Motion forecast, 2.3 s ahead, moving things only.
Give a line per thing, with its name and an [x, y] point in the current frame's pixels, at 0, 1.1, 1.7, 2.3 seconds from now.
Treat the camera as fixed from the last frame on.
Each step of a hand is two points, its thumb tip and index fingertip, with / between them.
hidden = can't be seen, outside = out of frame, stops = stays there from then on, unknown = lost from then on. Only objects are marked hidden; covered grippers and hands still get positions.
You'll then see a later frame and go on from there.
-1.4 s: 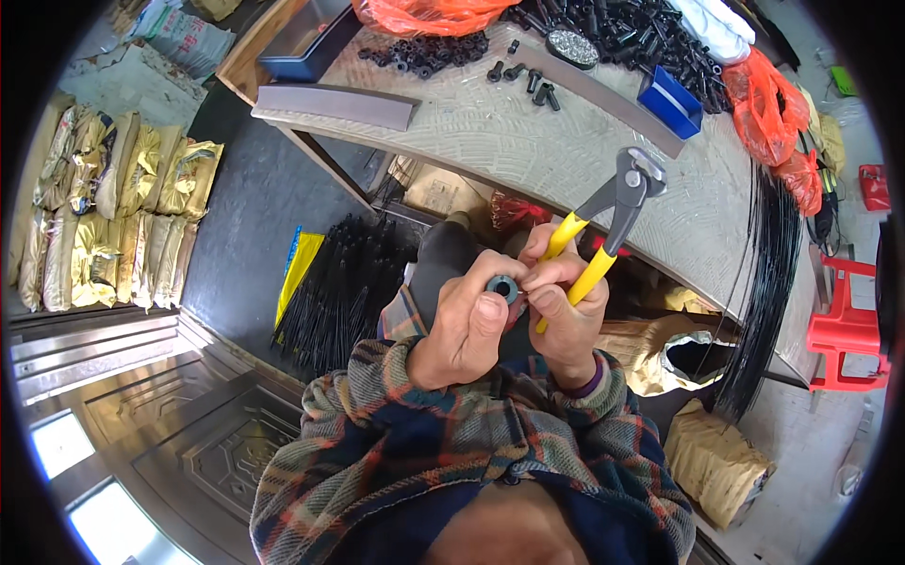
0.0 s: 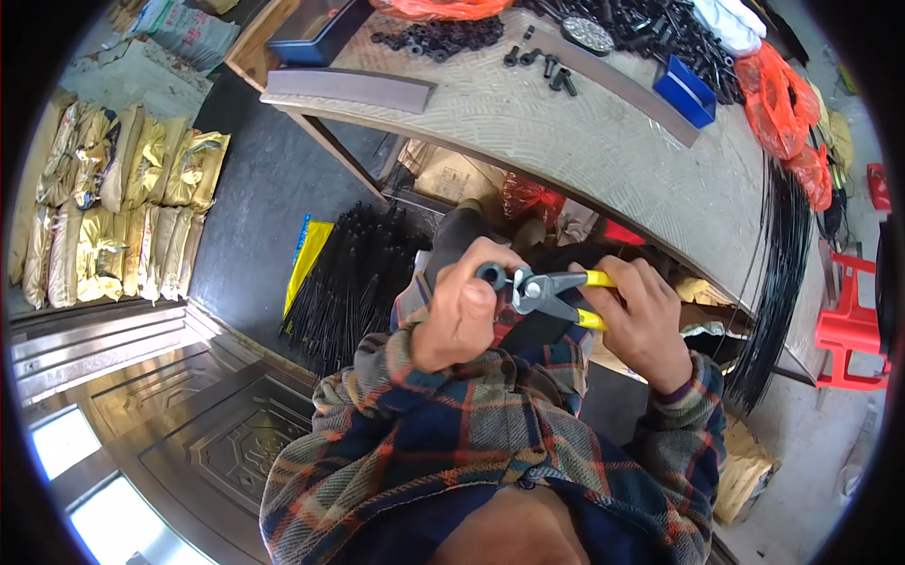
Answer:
yellow-handled end-cutting pliers: [564, 295] [566, 296] [603, 305] [651, 204]
black umbrella rib assembly with round hub: [491, 277] [497, 298] [519, 286] [331, 257]
left hand: [476, 285]/[514, 267] [496, 306]/[521, 259] [509, 294]/[546, 281] [196, 297]/[217, 206]
right hand: [605, 297]/[594, 278] [616, 306]/[617, 286] [638, 341]/[632, 317] [649, 231]/[658, 202]

